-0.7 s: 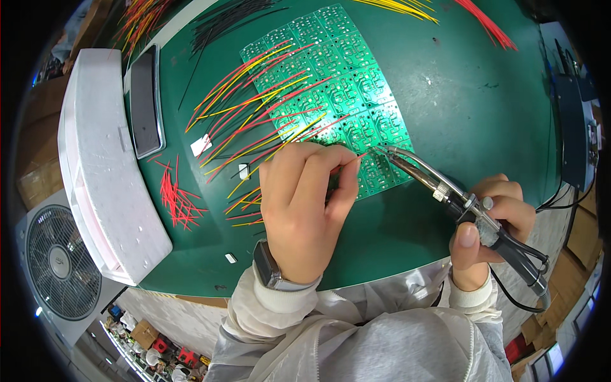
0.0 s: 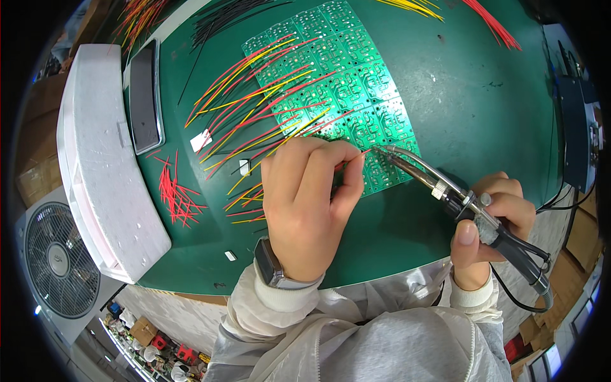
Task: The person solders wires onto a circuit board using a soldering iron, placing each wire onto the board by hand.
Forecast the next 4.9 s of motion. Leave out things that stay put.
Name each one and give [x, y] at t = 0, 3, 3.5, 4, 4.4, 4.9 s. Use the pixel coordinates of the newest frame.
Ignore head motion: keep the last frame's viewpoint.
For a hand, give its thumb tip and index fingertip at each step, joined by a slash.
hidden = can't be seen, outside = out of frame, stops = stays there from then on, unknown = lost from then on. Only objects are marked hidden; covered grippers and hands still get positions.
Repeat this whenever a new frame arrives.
soldering iron with solder feeder: [475, 216] [471, 224] [468, 222] [467, 222] [474, 222] [496, 204]
right hand: [449, 224]/[492, 203] [441, 233]/[487, 215] [441, 231]/[484, 213] [441, 231]/[480, 213] [448, 233]/[489, 211] [483, 215]/[515, 198]

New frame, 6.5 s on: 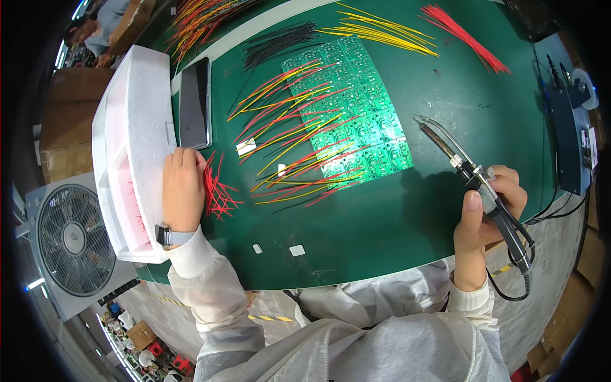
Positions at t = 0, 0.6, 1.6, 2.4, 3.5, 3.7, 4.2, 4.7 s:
soldering iron with solder feeder: [477, 184] [477, 185] [473, 200] [465, 218] [459, 220] stops
short red wire: [203, 162] [204, 164] [376, 172] stops
left hand: [199, 163]/[196, 164] [198, 167]/[196, 164] [362, 178]/[368, 169] [363, 184]/[369, 176] stops
right hand: [464, 192]/[494, 179] [463, 195]/[495, 180] [456, 208]/[489, 191] [447, 229]/[478, 208] [441, 230]/[471, 208] stops

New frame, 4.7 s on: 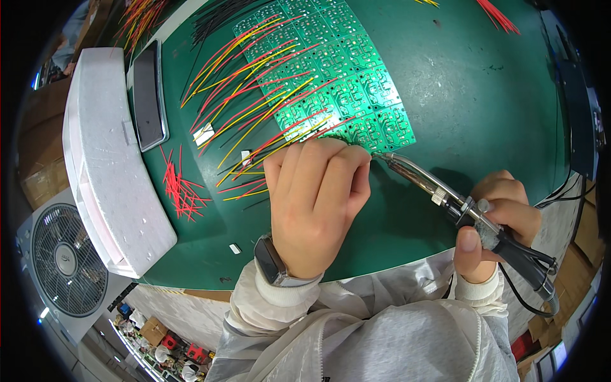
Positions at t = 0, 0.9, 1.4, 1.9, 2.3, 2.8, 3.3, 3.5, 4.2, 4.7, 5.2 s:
soldering iron with solder feeder: [474, 221] [474, 221] [507, 191] [510, 184] [514, 178] [536, 55] [498, 42] [487, 39] [471, 85] [460, 84] [454, 85]
green circuit board panel: [325, 75] [325, 75] [325, 75] [325, 71] [336, 100] [342, 118] stops
short red wire: [371, 157] [371, 157] hidden hidden hidden [363, 228] stops
black wire: [191, 69] [191, 69] [191, 69] [191, 69] [191, 69] [197, 49] [204, 32] [224, 32] [334, 52] [336, 56] [334, 57]
left hand: [352, 170]/[359, 157] [354, 169]/[359, 158] [352, 167]/[359, 158] [345, 167]/[350, 157] [352, 204]/[357, 194] [203, 39]/[192, 34] [200, 34]/[194, 37] [213, 21]/[207, 16] [310, 65]/[309, 55] stops
right hand: [452, 230]/[490, 208] [452, 229]/[489, 208] [498, 207]/[531, 189] [497, 194]/[527, 182] [504, 188]/[528, 174] [547, 53]/[540, 49] [491, 32]/[500, 35] [479, 33]/[495, 34] [456, 83]/[490, 69] [443, 86]/[479, 68] [436, 89]/[474, 69]

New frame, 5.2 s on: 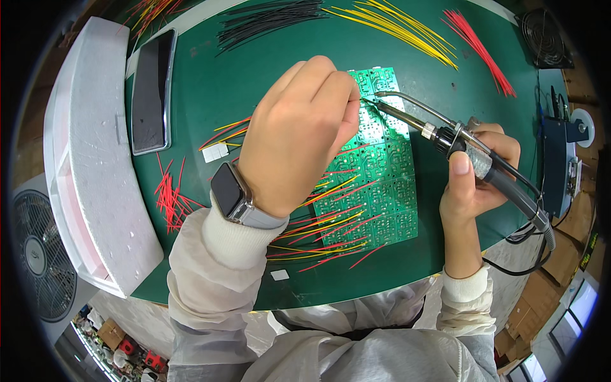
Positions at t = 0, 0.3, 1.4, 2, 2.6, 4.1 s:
soldering iron with solder feeder: [463, 150] [459, 153] [458, 157] [473, 150] [476, 149] [473, 189]
black wire: [361, 99] [313, 100] stops
black wire: hidden hidden hidden hidden [306, 11] [369, 136]
left hand: [336, 101]/[343, 98] [338, 102]/[345, 97] [337, 102]/[344, 99] [334, 84]/[339, 77] [305, 9]/[301, 3] [352, 141]/[358, 133]
right hand: [450, 154]/[479, 138] [444, 156]/[477, 141] [442, 159]/[476, 144] [463, 153]/[491, 141] [464, 149]/[490, 138] [463, 194]/[490, 175]

